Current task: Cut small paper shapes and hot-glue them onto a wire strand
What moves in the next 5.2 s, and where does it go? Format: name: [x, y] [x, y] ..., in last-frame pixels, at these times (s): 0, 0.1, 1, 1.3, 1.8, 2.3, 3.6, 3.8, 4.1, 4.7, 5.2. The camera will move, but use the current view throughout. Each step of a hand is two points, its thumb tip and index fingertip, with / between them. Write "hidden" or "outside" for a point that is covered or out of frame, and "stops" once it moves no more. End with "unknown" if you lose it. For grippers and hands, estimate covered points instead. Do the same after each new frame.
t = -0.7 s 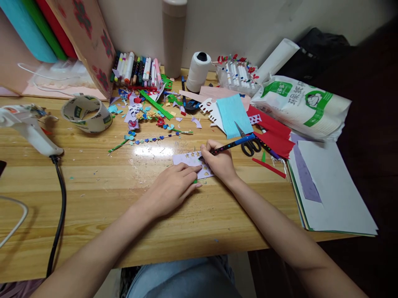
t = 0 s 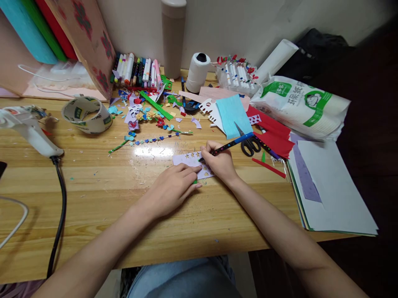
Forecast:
black and blue marker pen: [226, 147] [224, 146] [226, 146] [231, 145] [229, 158] [223, 157] [225, 157] [225, 157] [225, 156] stops
green marker cap: [195, 181] [195, 181] [195, 181] [195, 182] [200, 191] [199, 189] stops
left hand: [202, 185]/[200, 184] [202, 185]/[200, 184] [201, 185]/[199, 184] [200, 185]/[198, 184] [202, 194]/[197, 191] [203, 192]/[195, 192] stops
right hand: [202, 148]/[211, 158] [201, 149]/[210, 159] [201, 146]/[210, 158] [203, 142]/[211, 154] [200, 153]/[211, 166] [197, 156]/[207, 167] [197, 155]/[208, 166] [198, 154]/[209, 166] [198, 157]/[210, 167] [198, 156]/[209, 166] [200, 153]/[210, 165]

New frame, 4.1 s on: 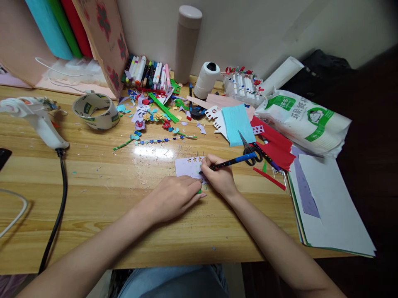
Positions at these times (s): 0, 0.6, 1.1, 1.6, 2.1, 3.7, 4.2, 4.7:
small lilac paper with star cutouts: [192, 170] [192, 169] [193, 170] [194, 169] [198, 171] [213, 176] stops
black and blue marker pen: [228, 163] [228, 163] [231, 163] [234, 163] [234, 167] [247, 160] [234, 161] [234, 161]
green marker cap: [200, 191] [200, 191] [199, 190] [200, 194] [181, 166] [224, 143] [224, 139] [224, 139]
left hand: [204, 196]/[197, 194] [205, 194]/[196, 194] [205, 194]/[197, 194] [205, 198]/[201, 195] [188, 169]/[181, 176] [178, 174]/[201, 182] unknown
right hand: [202, 161]/[213, 172] [202, 160]/[212, 171] [204, 158]/[213, 170] [205, 156]/[214, 171] [215, 156]/[206, 163] [232, 153]/[224, 152] [251, 152]/[252, 151] [253, 156]/[258, 149]

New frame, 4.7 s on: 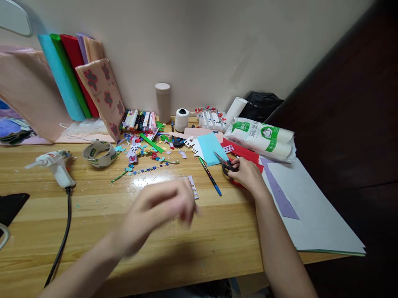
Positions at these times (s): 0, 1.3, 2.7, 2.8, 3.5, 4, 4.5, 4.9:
small lilac paper with star cutouts: [193, 187] [170, 163] [175, 166] [175, 166] [175, 167] [175, 167] [173, 169] [170, 171]
black-handled scissors: [225, 164] [180, 194] [182, 190] [182, 190] [181, 191] [181, 191] [179, 195] [182, 194]
right hand: [228, 172]/[231, 166] [183, 193]/[175, 214] [182, 191]/[175, 208] [181, 192]/[175, 207] [176, 197]/[180, 208] [175, 198]/[181, 207] [176, 203]/[180, 212] [181, 201]/[180, 213]

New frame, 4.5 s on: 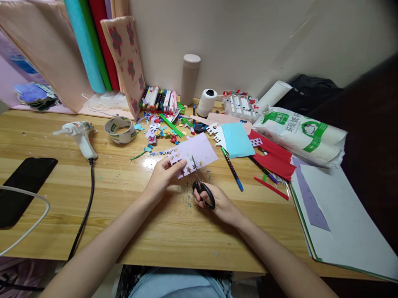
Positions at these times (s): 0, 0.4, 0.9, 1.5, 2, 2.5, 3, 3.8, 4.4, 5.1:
small lilac paper with star cutouts: [193, 155] [190, 157] [188, 161] [190, 159] [188, 159] [187, 160] [185, 159] [187, 156] [189, 164] [190, 172]
black-handled scissors: [200, 182] [202, 182] [205, 186] [206, 184] [203, 184] [202, 184] [199, 183] [201, 184] [198, 189] [200, 197]
left hand: [188, 161]/[188, 160] [193, 167]/[192, 169] [188, 173]/[187, 167] [191, 171]/[192, 168] [195, 172]/[196, 172] [196, 171]/[196, 173] [194, 172]/[194, 173] [185, 164]/[184, 161] [184, 166]/[181, 166] [182, 167]/[174, 175]
right hand: [202, 191]/[200, 200] [208, 191]/[200, 201] [212, 196]/[211, 203] [212, 192]/[210, 202] [207, 191]/[203, 201] [208, 192]/[204, 202] [203, 191]/[200, 201] [204, 193]/[206, 202] [204, 199]/[204, 208] [206, 205]/[209, 215]

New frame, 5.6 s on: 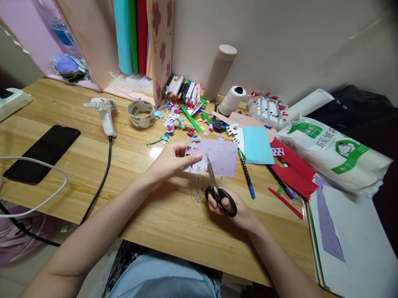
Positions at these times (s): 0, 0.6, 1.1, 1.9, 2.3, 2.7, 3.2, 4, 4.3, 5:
small lilac paper with star cutouts: [211, 157] [212, 155] [211, 157] [211, 163] [205, 169] [200, 174] [202, 169] [209, 164] [202, 172] [208, 167]
black-handled scissors: [216, 188] [218, 185] [215, 186] [213, 188] [210, 193] [209, 200] [209, 194] [213, 189] [213, 197] [219, 192]
left hand: [204, 157]/[199, 160] [207, 157]/[204, 154] [204, 154]/[197, 158] [205, 157]/[200, 159] [204, 160]/[201, 161] [204, 168]/[193, 170] [204, 160]/[200, 162] [203, 155]/[202, 156] [205, 162]/[202, 163] [204, 161]/[201, 165]
right hand: [224, 199]/[217, 207] [228, 197]/[218, 206] [223, 197]/[219, 206] [220, 198]/[214, 208] [217, 203]/[216, 213] [214, 209]/[216, 218] [215, 204]/[215, 213] [221, 198]/[218, 210] [221, 207]/[221, 216] [225, 204]/[225, 213]

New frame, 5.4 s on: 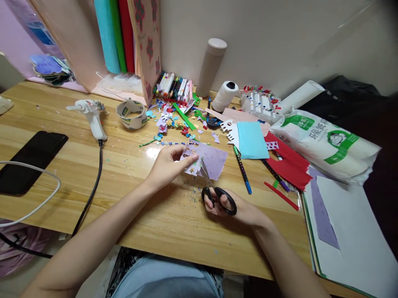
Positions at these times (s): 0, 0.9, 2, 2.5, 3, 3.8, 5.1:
small lilac paper with star cutouts: [205, 160] [207, 162] [207, 165] [204, 149] [203, 149] [203, 152] [210, 160]
left hand: [200, 157]/[191, 163] [202, 157]/[197, 161] [201, 160]/[195, 166] [202, 158]/[197, 156] [202, 159]/[197, 156] [199, 155]/[198, 149] [205, 164]/[202, 158]
right hand: [225, 197]/[212, 209] [221, 196]/[217, 208] [226, 203]/[221, 213] [229, 194]/[214, 206] [224, 193]/[214, 204] [219, 195]/[217, 204] [226, 192]/[207, 204]

